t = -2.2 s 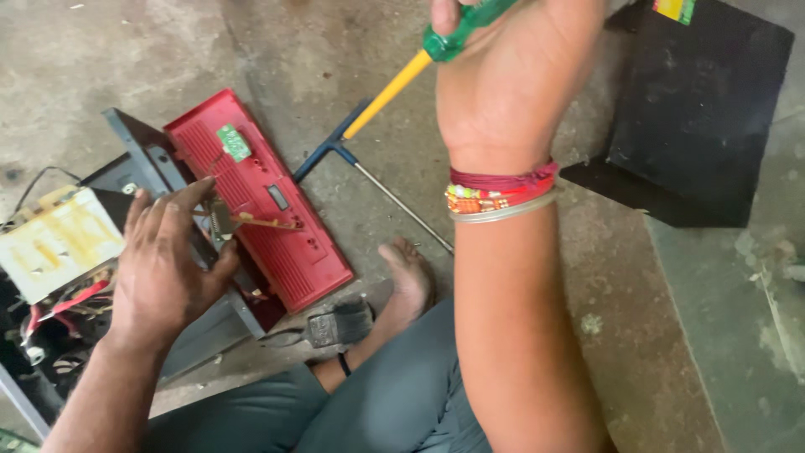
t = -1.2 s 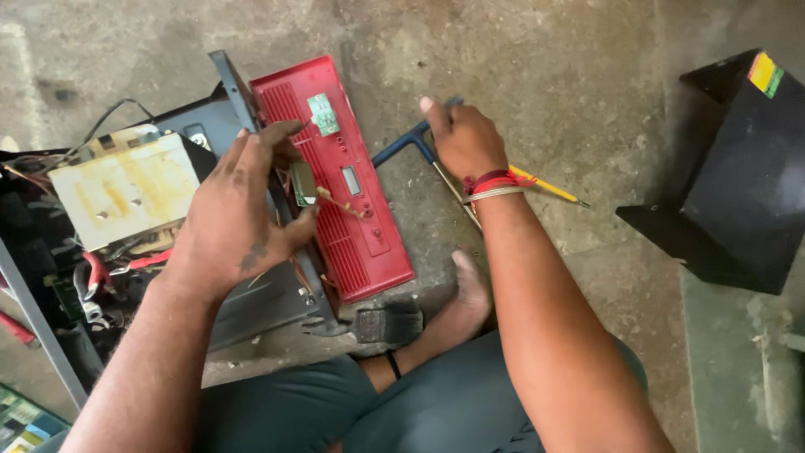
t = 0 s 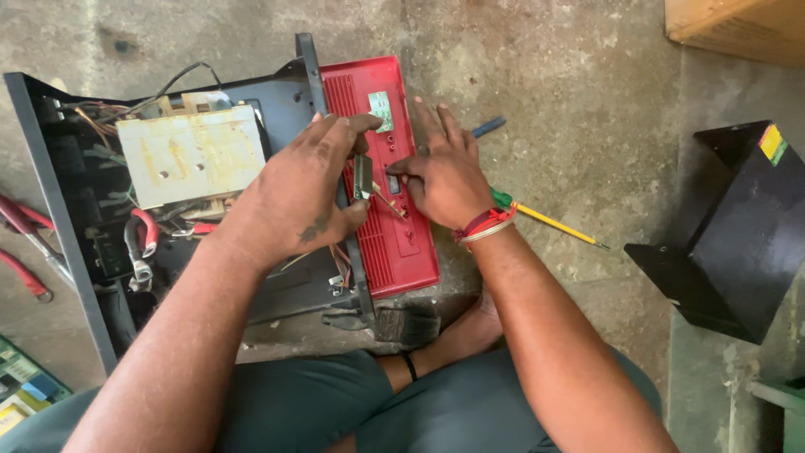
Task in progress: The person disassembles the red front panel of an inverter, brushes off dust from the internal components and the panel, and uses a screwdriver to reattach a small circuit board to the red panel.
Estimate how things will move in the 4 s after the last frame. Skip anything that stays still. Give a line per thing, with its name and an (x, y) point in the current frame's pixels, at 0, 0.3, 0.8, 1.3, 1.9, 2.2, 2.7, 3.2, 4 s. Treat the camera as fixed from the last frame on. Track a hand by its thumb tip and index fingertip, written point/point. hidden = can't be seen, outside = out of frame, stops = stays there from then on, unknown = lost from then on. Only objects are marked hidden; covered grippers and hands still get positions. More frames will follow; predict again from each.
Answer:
small display module: (362, 176) (359, 177) (360, 176) (367, 172) (371, 165) (375, 170) (385, 138) (387, 134) (435, 152)
long narrow green circuit board: (385, 201) (385, 200) (386, 200) (386, 197) (386, 201) (386, 205) (373, 184) (387, 199) (387, 199)
left hand: (363, 209)/(369, 118) (362, 208)/(370, 121) (361, 209)/(370, 121) (360, 207)/(363, 115) (367, 199)/(359, 105) (375, 201)/(368, 113) (356, 185)/(376, 114) (317, 152)/(343, 108) (337, 289)/(350, 260)
right hand: (413, 185)/(394, 173) (414, 191)/(395, 179) (417, 189)/(396, 167) (393, 177)/(385, 154) (397, 181)/(388, 162) (375, 171)/(377, 145) (404, 145)/(399, 122) (396, 149)/(386, 122) (408, 151)/(399, 131)

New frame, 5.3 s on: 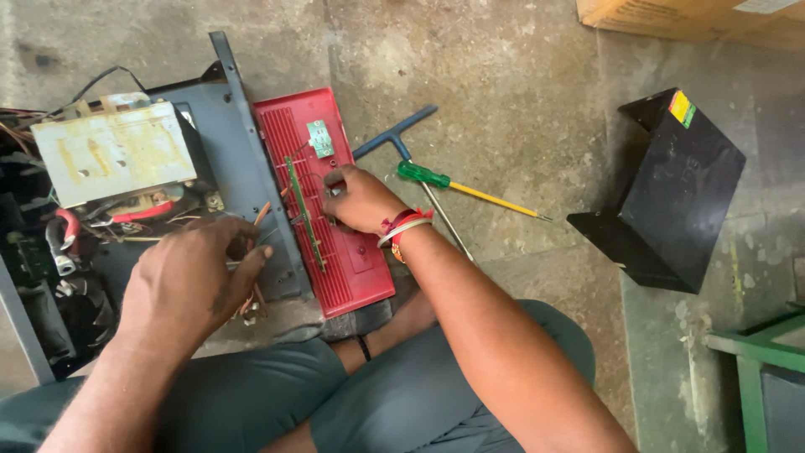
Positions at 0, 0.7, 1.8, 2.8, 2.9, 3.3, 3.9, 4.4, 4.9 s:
green and yellow screwdriver: (472, 191) (467, 195) (309, 109) (298, 113) (298, 112) (295, 106) (309, 106) (302, 108) (310, 116)
small display module: (330, 201) (321, 217) stops
left hand: (262, 256)/(247, 237) (255, 256)/(246, 236) (315, 162)/(316, 148) (318, 163)/(323, 140) (318, 163)/(322, 142) (325, 156)/(313, 140) (338, 149)/(302, 141) (336, 152)/(302, 139) (328, 166)/(320, 139)
right hand: (326, 203)/(328, 181) (425, 189)/(427, 166) (333, 108)/(349, 52) (301, 97)/(330, 78) (307, 85)/(333, 73) (344, 57)/(341, 71) (372, 54)/(369, 58) (372, 56)/(367, 81) (374, 77)/(376, 102)

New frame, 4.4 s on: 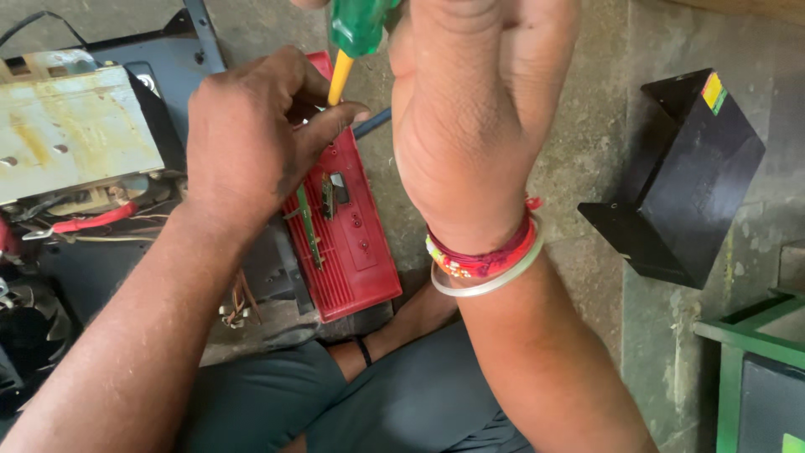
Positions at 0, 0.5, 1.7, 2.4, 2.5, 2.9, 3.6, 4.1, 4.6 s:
green and yellow screwdriver: (345, 60) (354, 72) (337, 79) (444, 133) (452, 137) (475, 148) stops
red plastic front panel: (327, 191) (327, 191) (327, 191) (327, 191) (327, 191) (327, 191) (327, 191) (337, 174) (340, 165)
left hand: (356, 115)/(313, 94) (348, 133)/(340, 97) (292, 119)/(313, 95) (284, 89)/(277, 95) (282, 87)/(274, 93) (286, 81)/(277, 93) (297, 83)/(283, 81) (296, 83)/(278, 81) (286, 99)/(270, 93)
right hand: outside/(445, 25) (472, 22)/(458, 61) (393, 108)/(415, 128) outside/(519, 19) unknown

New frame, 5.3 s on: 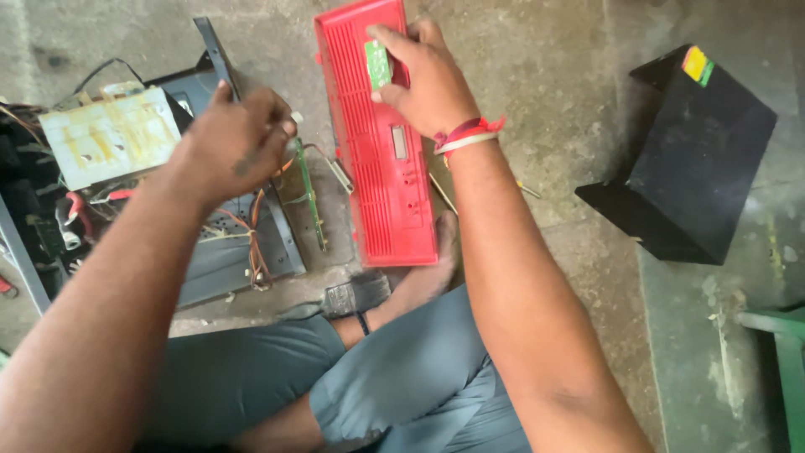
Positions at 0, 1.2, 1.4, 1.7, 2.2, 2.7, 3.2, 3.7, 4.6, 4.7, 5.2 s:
red plastic front panel: (380, 136) (321, 280) (250, 238) (197, 238) (76, 251) outside outside (140, 269) (428, 442) (414, 350) (423, 271)
gray paintbrush: (342, 299) (342, 299) (342, 299) (342, 299) (342, 299) (328, 306) (316, 312) (380, 271) (765, 411) (790, 363) (562, 275)
left hand: (288, 128)/(280, 115) (208, 370)/(226, 285) (93, 387)/(150, 304) (60, 327)/(115, 271) outside outside outside (52, 232)/(217, 159) (258, 232)/(395, 153) (328, 250)/(398, 181) (364, 258)/(390, 203)
right hand: (382, 97)/(377, 26) (489, 162)/(573, 84) (562, 232)/(660, 140) (553, 205)/(551, 124) (479, 237)/(499, 126) (257, 321)/(237, 248) (342, 298)/(336, 281) (391, 277)/(397, 264) (662, 336)/(718, 299) (656, 296)/(726, 269) (510, 221)/(538, 216)

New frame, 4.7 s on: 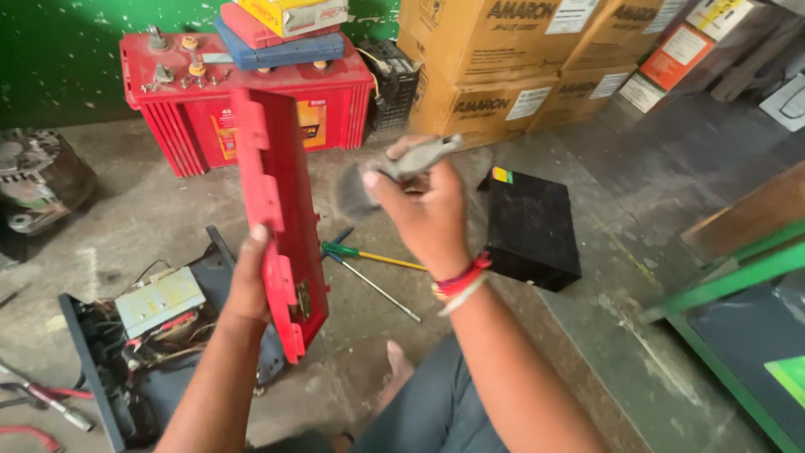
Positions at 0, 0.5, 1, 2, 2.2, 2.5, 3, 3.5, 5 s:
red plastic front panel: (279, 220) (301, 234) (264, 210) (261, 193) (238, 179) (223, 184) (258, 199) (230, 178) (297, 216)
gray paintbrush: (392, 174) (350, 195) (323, 213) (309, 194) (312, 227) (310, 210) (302, 207) (295, 219) (330, 175)
left hand: (260, 229)/(304, 213) (290, 246)/(314, 236) (258, 232)/(287, 221) (254, 223)/(277, 203) (246, 228)/(266, 202) (227, 230)/(253, 202) (230, 224)/(268, 205) (207, 207)/(242, 182) (265, 219)/(308, 219)
right hand: (377, 185)/(393, 166) (339, 195)/(350, 189) (310, 218)/(316, 213) (303, 216)/(308, 209) (302, 233)/(308, 224) (303, 223)/(307, 216) (297, 210)/(303, 209) (281, 237)/(288, 227) (325, 181)/(320, 182)

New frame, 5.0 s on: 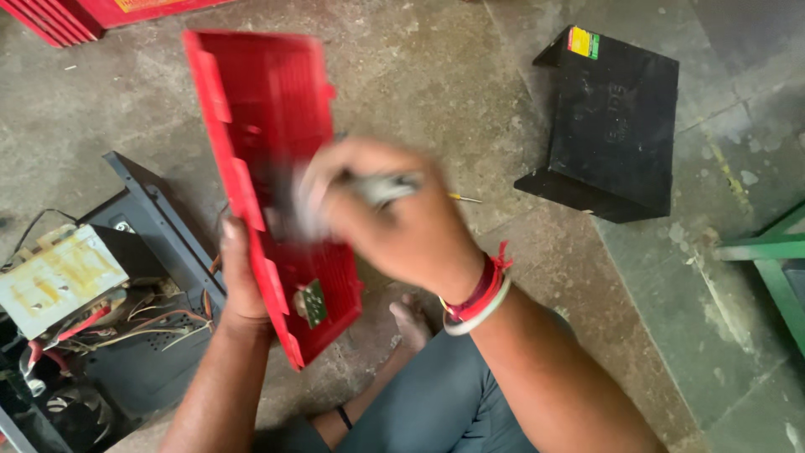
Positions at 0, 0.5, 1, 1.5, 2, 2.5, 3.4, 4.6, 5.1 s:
red plastic front panel: (277, 195) (293, 203) (295, 228) (249, 181) (123, 175) (205, 176) (269, 214) (310, 213) (285, 197)
gray paintbrush: (337, 199) (321, 236) (320, 153) (293, 304) (307, 274) (288, 178) (428, 188) (514, 84) (340, 166)
left hand: (224, 221)/(294, 188) (216, 210)/(301, 187) (212, 208)/(316, 206) (166, 190)/(262, 158) outside/(82, 124) (84, 191)/(193, 131) (225, 309)/(301, 237) (328, 246)/(265, 152) (264, 189)/(240, 140)
right hand: (323, 185)/(315, 183) (312, 210)/(303, 203) (308, 172)/(295, 157) (264, 309)/(261, 304) (307, 293)/(298, 297) (294, 220)/(289, 214) (459, 203)/(446, 182) (546, 100)/(516, 101) (365, 188)/(358, 185)

